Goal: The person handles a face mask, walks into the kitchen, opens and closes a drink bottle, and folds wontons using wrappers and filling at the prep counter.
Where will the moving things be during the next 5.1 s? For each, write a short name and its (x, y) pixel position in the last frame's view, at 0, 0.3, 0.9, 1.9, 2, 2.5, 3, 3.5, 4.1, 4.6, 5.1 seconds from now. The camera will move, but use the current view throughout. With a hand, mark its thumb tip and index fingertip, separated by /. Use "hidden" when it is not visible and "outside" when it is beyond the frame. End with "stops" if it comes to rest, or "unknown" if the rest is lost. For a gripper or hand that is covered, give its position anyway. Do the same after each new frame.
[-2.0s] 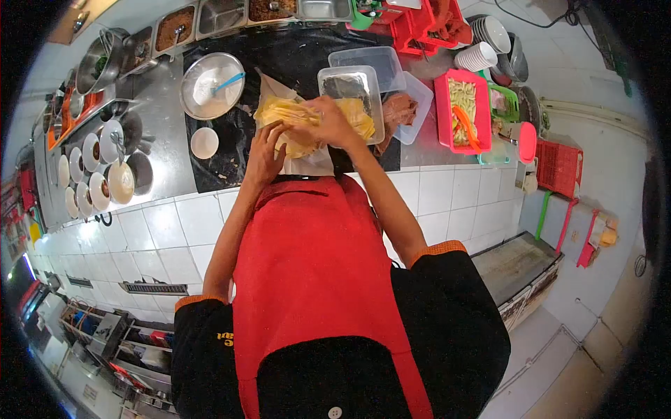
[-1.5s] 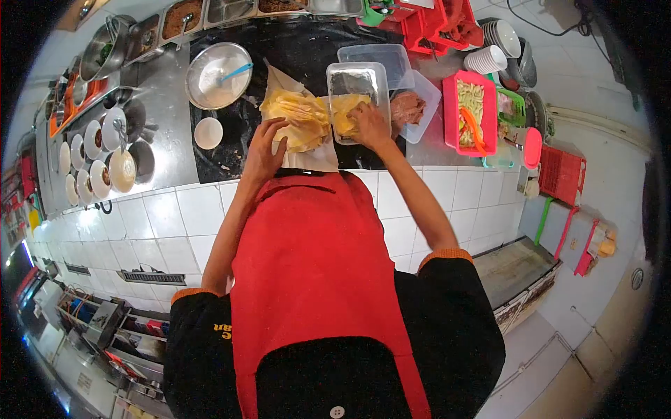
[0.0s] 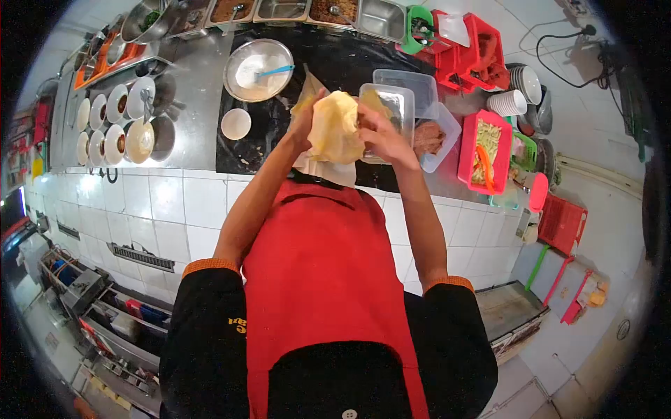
handful of yellow wonton wrappers: (335, 128) (313, 132) (276, 140) (295, 143) (297, 143) (301, 132) (252, 141) (173, 185) (198, 160) (201, 151) (198, 148)
single yellow wonton wrapper: (372, 103) (372, 103) (369, 116) (370, 117) (374, 117) (358, 93) (259, 131) hidden hidden hidden hidden
left hand: (324, 85)/(358, 101) (295, 94)/(343, 102) (240, 135)/(270, 115) unknown
right hand: (353, 131)/(342, 102) (334, 131)/(323, 108) (371, 116)/(375, 108) (377, 114)/(384, 111) (384, 114)/(389, 111) (366, 112)/(363, 99) (276, 128)/(275, 118) (235, 139)/(238, 121) (208, 144)/(204, 134) (217, 138)/(212, 124) (227, 143)/(223, 125)

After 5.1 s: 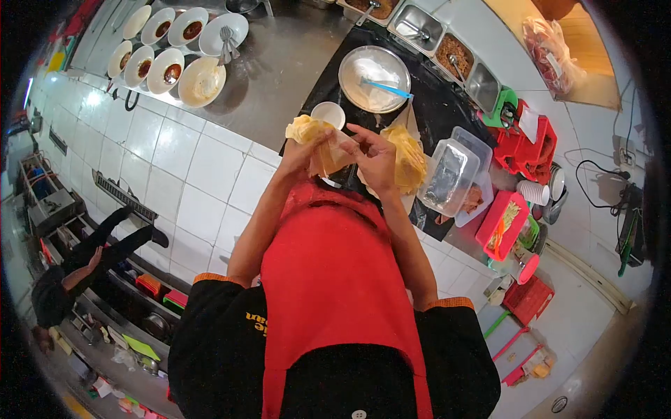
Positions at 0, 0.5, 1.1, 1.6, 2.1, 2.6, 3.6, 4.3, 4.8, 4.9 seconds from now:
handful of yellow wonton wrappers: (310, 134) (348, 130) (405, 161) (425, 175) (433, 178) (454, 171) (376, 167) (346, 166) (357, 153) (349, 147)
folded yellow wonton: (335, 150) (375, 158) (427, 177) (464, 175) (487, 183) (491, 203) (442, 164) stops
left hand: (328, 129)/(325, 121) (364, 130)/(364, 121) (417, 147)/(416, 151) (429, 157)/(435, 158) (442, 163)/(439, 160) (454, 174)/(445, 167) (379, 162)/(376, 158) (344, 160)/(344, 156) (368, 145)/(364, 136) (359, 133)/(361, 129)
right hand: (343, 144)/(345, 124) (388, 134)/(392, 120) (442, 164)/(448, 152) (480, 169)/(484, 162) (496, 176)/(500, 170) (501, 197)/(506, 192) (446, 156)/(447, 150) (459, 177)/(462, 173) (389, 150)/(399, 135) (408, 146)/(421, 137)

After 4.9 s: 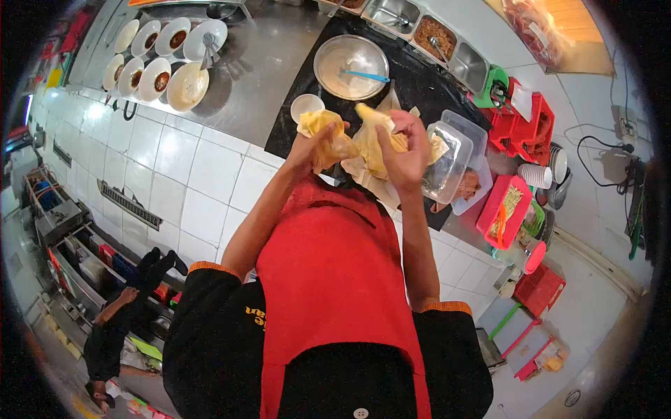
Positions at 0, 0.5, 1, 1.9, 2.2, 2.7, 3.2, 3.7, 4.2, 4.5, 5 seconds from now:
handful of yellow wonton wrappers: (324, 134) (328, 135) (293, 142) (283, 138) (296, 135) (315, 129) (356, 137) (341, 141) (331, 132) (309, 133) (285, 136)
folded yellow wonton: hidden hidden (308, 151) (300, 148) (313, 150) (344, 146) (409, 155) (431, 152) stops
left hand: (331, 119)/(336, 116) (308, 102)/(342, 106) (299, 126)/(309, 121) (292, 128)/(293, 120) (309, 131)/(308, 121) (331, 119)/(333, 116) (373, 128)/(375, 130) (336, 109)/(349, 112) (329, 107)/(349, 108) (299, 107)/(321, 105) (290, 130)/(287, 127)
right hand: (380, 126)/(392, 115) (347, 138)/(356, 124) (305, 137)/(309, 119) (306, 132)/(303, 114) (313, 133)/(311, 113) (356, 128)/(360, 117) (426, 152)/(432, 144) (441, 143)/(444, 134) (366, 133)/(369, 123) (326, 126)/(333, 114) (307, 132)/(311, 116)

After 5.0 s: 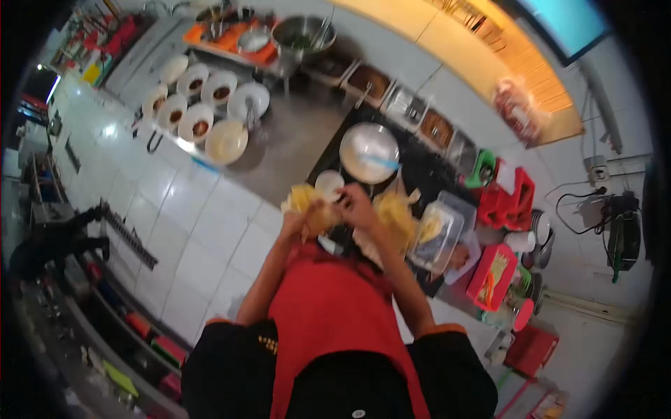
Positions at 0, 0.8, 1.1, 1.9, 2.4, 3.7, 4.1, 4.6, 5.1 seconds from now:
handful of yellow wonton wrappers: (308, 205) (307, 205) (320, 200) (349, 201) (362, 220) (333, 200) (332, 202) (346, 205) (366, 217)
folded yellow wonton: hidden hidden (335, 212) (373, 218) (433, 238) stops
folded yellow wonton: hidden hidden hidden hidden hidden (348, 218) (349, 214) (360, 221) (397, 229)
left hand: (314, 201)/(310, 198) (317, 198)/(313, 194) (330, 201)/(327, 195) (370, 205)/(370, 199) (372, 208)/(375, 208) (350, 201)/(346, 193) (352, 206)/(347, 197) (356, 200)/(356, 198) (388, 223)/(389, 214)
right hand: (332, 204)/(336, 191) (333, 204)/(335, 188) (338, 201)/(338, 183) (378, 207)/(381, 193) (441, 238)/(446, 231) (358, 209)/(363, 193) (354, 212)/(357, 192) (377, 207)/(379, 198) (411, 227)/(413, 221)

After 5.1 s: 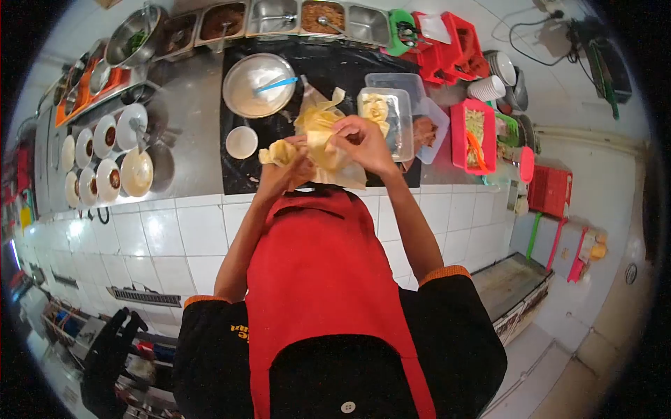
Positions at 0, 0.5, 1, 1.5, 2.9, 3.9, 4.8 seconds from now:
handful of yellow wonton wrappers: (281, 156) (276, 166) (267, 173) (244, 170) (227, 173) (278, 159) (283, 157)
folded yellow wonton: (324, 146) (376, 141) stops
folded yellow wonton: hidden hidden hidden hidden (237, 178) (324, 134) (376, 148)
left hand: (306, 148)/(305, 136) (259, 139)/(274, 129) (247, 149)/(264, 136) (226, 153)/(241, 133) (232, 159)/(231, 155) (285, 141)/(294, 135) (270, 132)/(286, 124)
right hand: (334, 137)/(334, 129) (377, 129)/(378, 123) (370, 132)/(369, 119) (259, 156)/(255, 143) (241, 162)/(235, 147) (338, 126)/(336, 116) (376, 127)/(384, 115)

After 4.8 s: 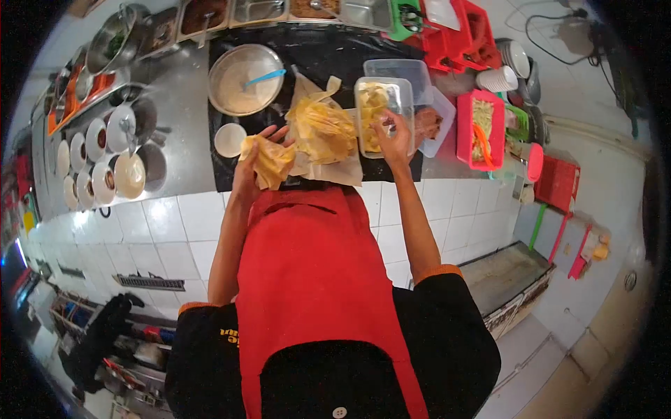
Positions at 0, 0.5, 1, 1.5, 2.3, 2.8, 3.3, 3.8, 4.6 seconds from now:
handful of yellow wonton wrappers: (269, 160) (239, 167) (216, 177) (213, 172) (222, 167) (227, 160) (251, 154) (258, 156) (249, 161)
folded yellow wonton: hidden hidden (242, 176) (237, 169) (251, 168) (258, 161) (287, 151) (381, 102) (386, 95)
left hand: (253, 136)/(273, 124) (222, 145)/(244, 126) (229, 165)/(225, 157) (226, 164)/(223, 157) (232, 159)/(234, 149) (230, 146)/(239, 139) (265, 142)/(269, 131) (250, 130)/(259, 126) (235, 140)/(260, 127)
right hand: (373, 122)/(382, 109) (258, 152)/(255, 138) (230, 166)/(227, 153) (226, 170)/(217, 151) (240, 160)/(237, 148) (245, 143)/(246, 129) (295, 141)/(295, 128) (389, 92)/(387, 84) (360, 108)/(363, 95)

